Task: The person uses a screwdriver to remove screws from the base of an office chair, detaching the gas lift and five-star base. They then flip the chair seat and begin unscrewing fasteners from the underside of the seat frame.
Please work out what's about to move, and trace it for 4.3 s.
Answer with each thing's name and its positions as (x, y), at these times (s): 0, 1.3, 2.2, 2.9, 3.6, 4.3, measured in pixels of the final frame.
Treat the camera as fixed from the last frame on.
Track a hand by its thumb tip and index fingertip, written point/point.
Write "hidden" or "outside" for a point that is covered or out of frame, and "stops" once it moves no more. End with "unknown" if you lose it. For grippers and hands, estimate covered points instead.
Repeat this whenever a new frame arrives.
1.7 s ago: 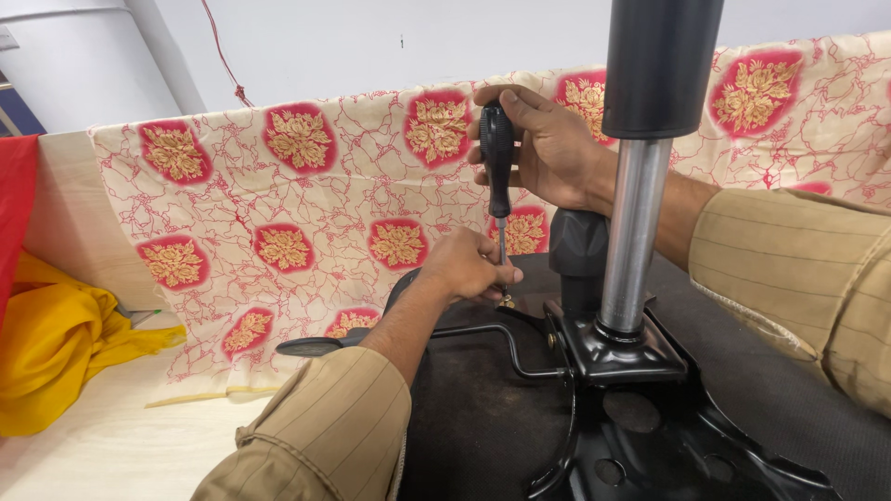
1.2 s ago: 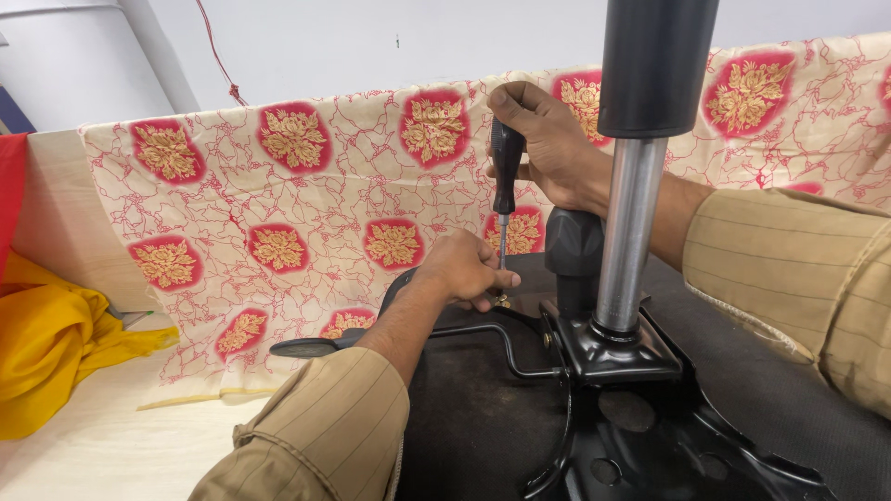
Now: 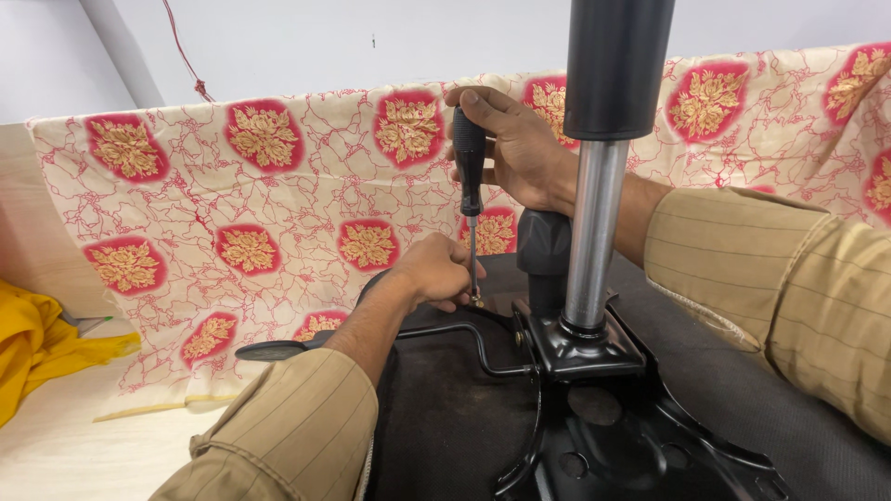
left hand: (466, 281)/(481, 280) (497, 261)/(485, 277) (496, 245)/(491, 265) (497, 252)/(486, 271) (493, 253)/(479, 266) (488, 248)/(477, 269)
right hand: (469, 92)/(448, 108) (476, 94)/(464, 115) (451, 98)/(453, 106) (463, 90)/(447, 116) (452, 108)/(430, 111) (458, 98)/(436, 113)

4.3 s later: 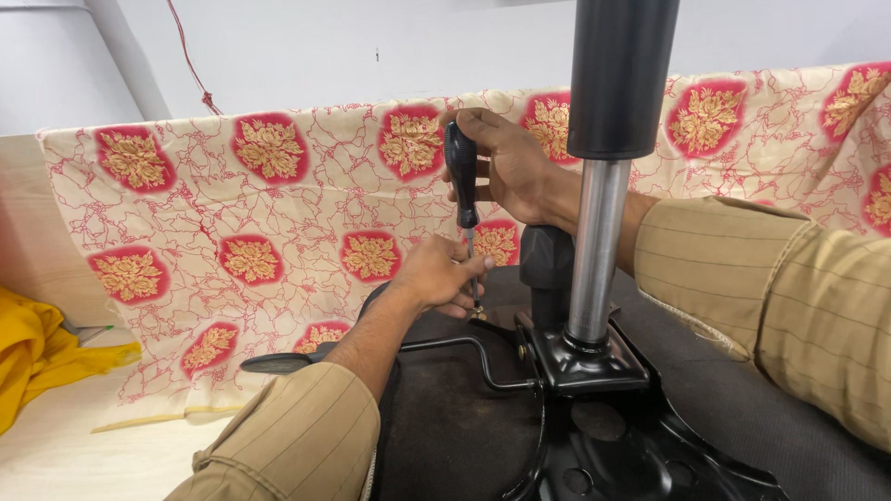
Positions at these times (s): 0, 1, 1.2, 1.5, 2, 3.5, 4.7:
left hand: (491, 259)/(479, 280) (491, 266)/(469, 284) (493, 265)/(470, 283) (488, 295)/(472, 293) (480, 318)/(486, 299) (466, 316)/(483, 307) (465, 317)/(478, 314)

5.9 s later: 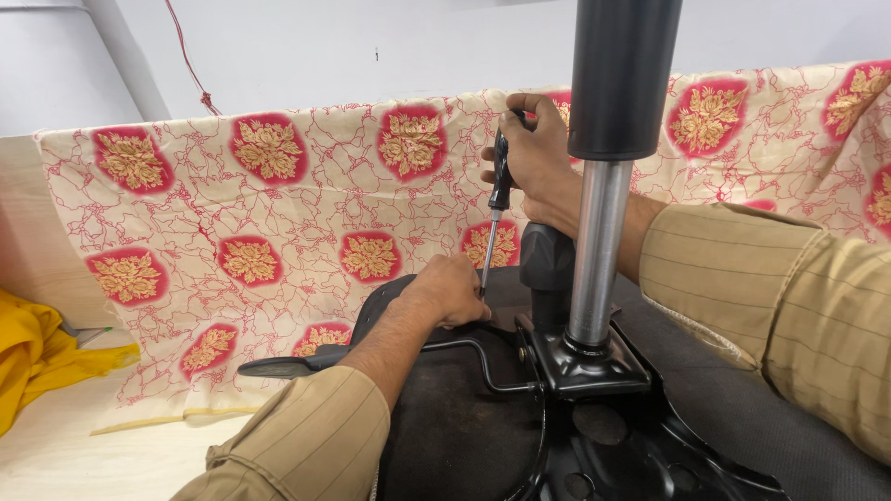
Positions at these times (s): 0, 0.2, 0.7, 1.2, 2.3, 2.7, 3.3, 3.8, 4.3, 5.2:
black-handled screwdriver: (498, 202) (498, 202) (500, 202) (505, 201) (503, 205) (502, 204) (507, 207) (516, 198) (684, 78) (860, 405)
brass screw with washer: hidden hidden hidden hidden (480, 309) (476, 309) hidden hidden (491, 221) (663, 305)
left hand: (488, 320)/(466, 307) (492, 322)/(466, 312) (494, 322)/(472, 294) (488, 317)/(477, 298) (465, 302)/(471, 294) (450, 282)/(458, 285) (486, 312)/(468, 303) (472, 235)/(467, 244) (478, 212)/(472, 222) (657, 296)/(647, 313)
right hand: (503, 118)/(506, 106) (502, 120)/(506, 108) (500, 120)/(506, 109) (505, 118)/(507, 111) (503, 121)/(508, 115) (508, 116)/(513, 115) (509, 108)/(516, 116) (582, 18)/(582, 42) outside/(694, 20) (664, 264)/(662, 291)

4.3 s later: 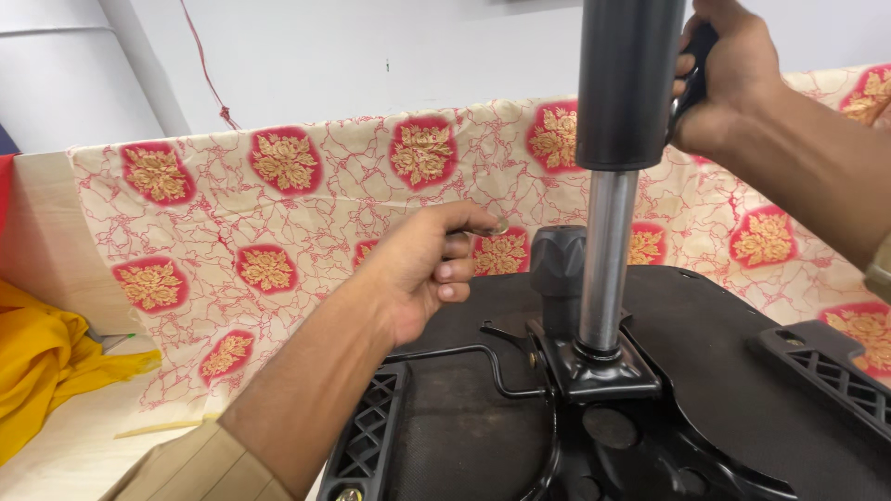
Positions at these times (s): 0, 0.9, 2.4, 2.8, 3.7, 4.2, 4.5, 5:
black-handled screwdriver: (691, 84) (874, 411) (823, 438) (824, 438) (809, 446) (813, 437) (885, 363) outside
brass screw with washer: (500, 230) (677, 312) (628, 319) (627, 315) (617, 321) (625, 319) (709, 218) (854, 296)
five-star chair base with gas lift and mounting plate: (615, 170) (615, 170) (615, 170) (615, 170) (615, 170) (615, 170) (615, 170) (583, 154)
left hand: (487, 221)/(481, 230) (662, 302)/(653, 319) (595, 291)/(574, 313) (597, 290)/(565, 302) (597, 298)/(568, 311) (593, 285)/(574, 290) (594, 220)/(557, 191) (615, 169)/(561, 100)
right hand: outside/(699, 27) (670, 269)/(670, 297) (640, 317)/(633, 316) (635, 311)/(630, 315) (628, 306)/(618, 308) (624, 307)/(627, 315) (724, 217)/(714, 228) (836, 290)/(854, 293)

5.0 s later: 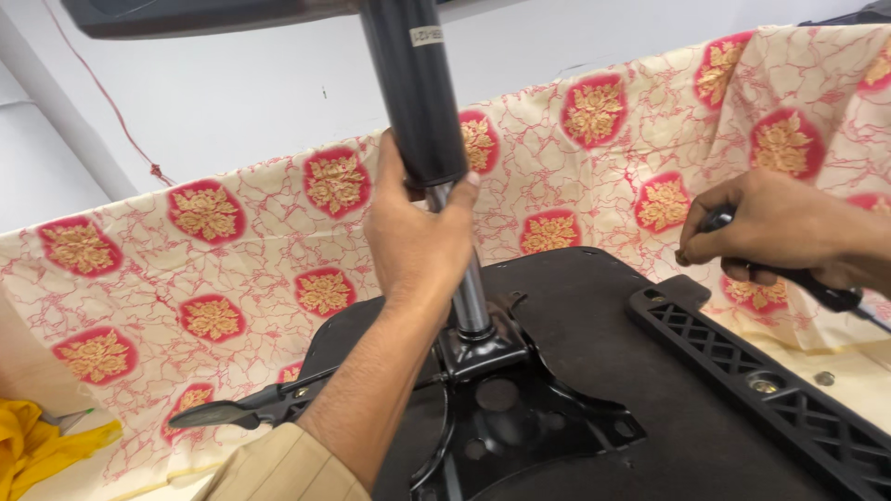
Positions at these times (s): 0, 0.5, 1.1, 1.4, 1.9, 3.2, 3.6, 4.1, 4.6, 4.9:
black-handled screwdriver: (828, 291) (870, 361) (858, 338) (851, 326) (839, 304) (602, 310) (561, 262) (401, 176) (97, 184) outside
brass screw with washer: (682, 257) (743, 309) (743, 387) (743, 386) (785, 369) hidden hidden hidden hidden hidden
five-star chair base with gas lift and mounting plate: (439, 178) (412, 184) (423, 178) (420, 184) (417, 178) (471, 182) (434, 111) outside outside outside
left hand: (469, 186)/(418, 137) (434, 192)/(374, 139) (438, 192)/(395, 148) (437, 190)/(389, 146) (441, 186)/(403, 168) (527, 283)/(477, 258) (483, 239)/(433, 196) (294, 178)/(229, 95) outside outside
right hand: (676, 254)/(690, 255) (740, 310)/(749, 312) (746, 390)/(746, 385) (747, 387)/(750, 374) (674, 265)/(674, 258) (464, 268)/(487, 269) (435, 214)/(450, 211) (215, 133)/(238, 128) outside outside

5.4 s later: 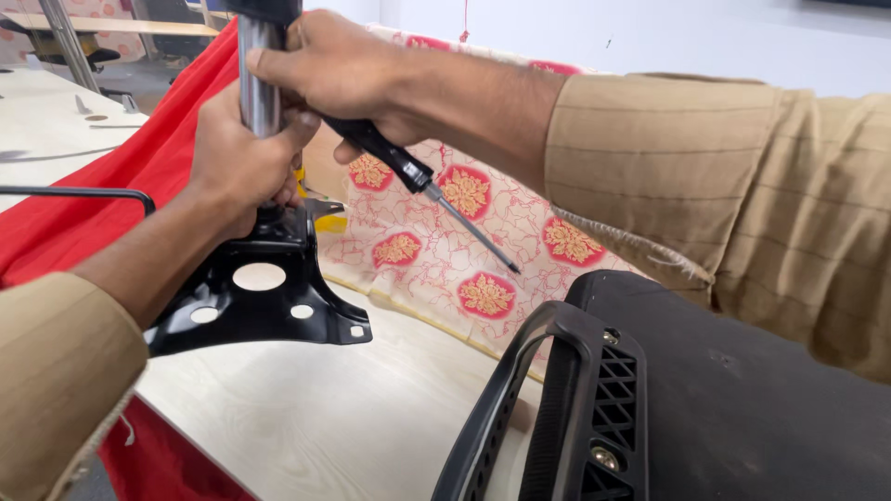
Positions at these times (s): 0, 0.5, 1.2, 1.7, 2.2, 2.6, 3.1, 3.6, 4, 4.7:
black-handled screwdriver: (412, 173) (399, 251) (403, 293) (428, 368) (428, 301) (436, 319) (469, 317) (477, 316) (578, 313) outside
five-star chair base with gas lift and mounting plate: (260, 42) (293, 182) (342, 231) (344, 257) (354, 219) (354, 186) (384, 198) (371, 211) (393, 209) (393, 209)
left hand: (320, 117)/(301, 112) (327, 246)/(318, 236) (365, 282)/(359, 275) (367, 280)/(359, 273) (382, 277)/(366, 266) (389, 257)/(373, 245) (307, 185)/(310, 189) (256, 155)/(268, 184) (567, 240)/(562, 247) outside/(849, 475)
right hand: (254, 58)/(269, 95) (270, 154)/(285, 151) (334, 207)/(339, 194) (359, 226)/(360, 216) (377, 229)/(373, 224) (420, 214)/(416, 201) (464, 181)/(456, 174) (484, 177)/(473, 177) (615, 154)/(593, 157) outside

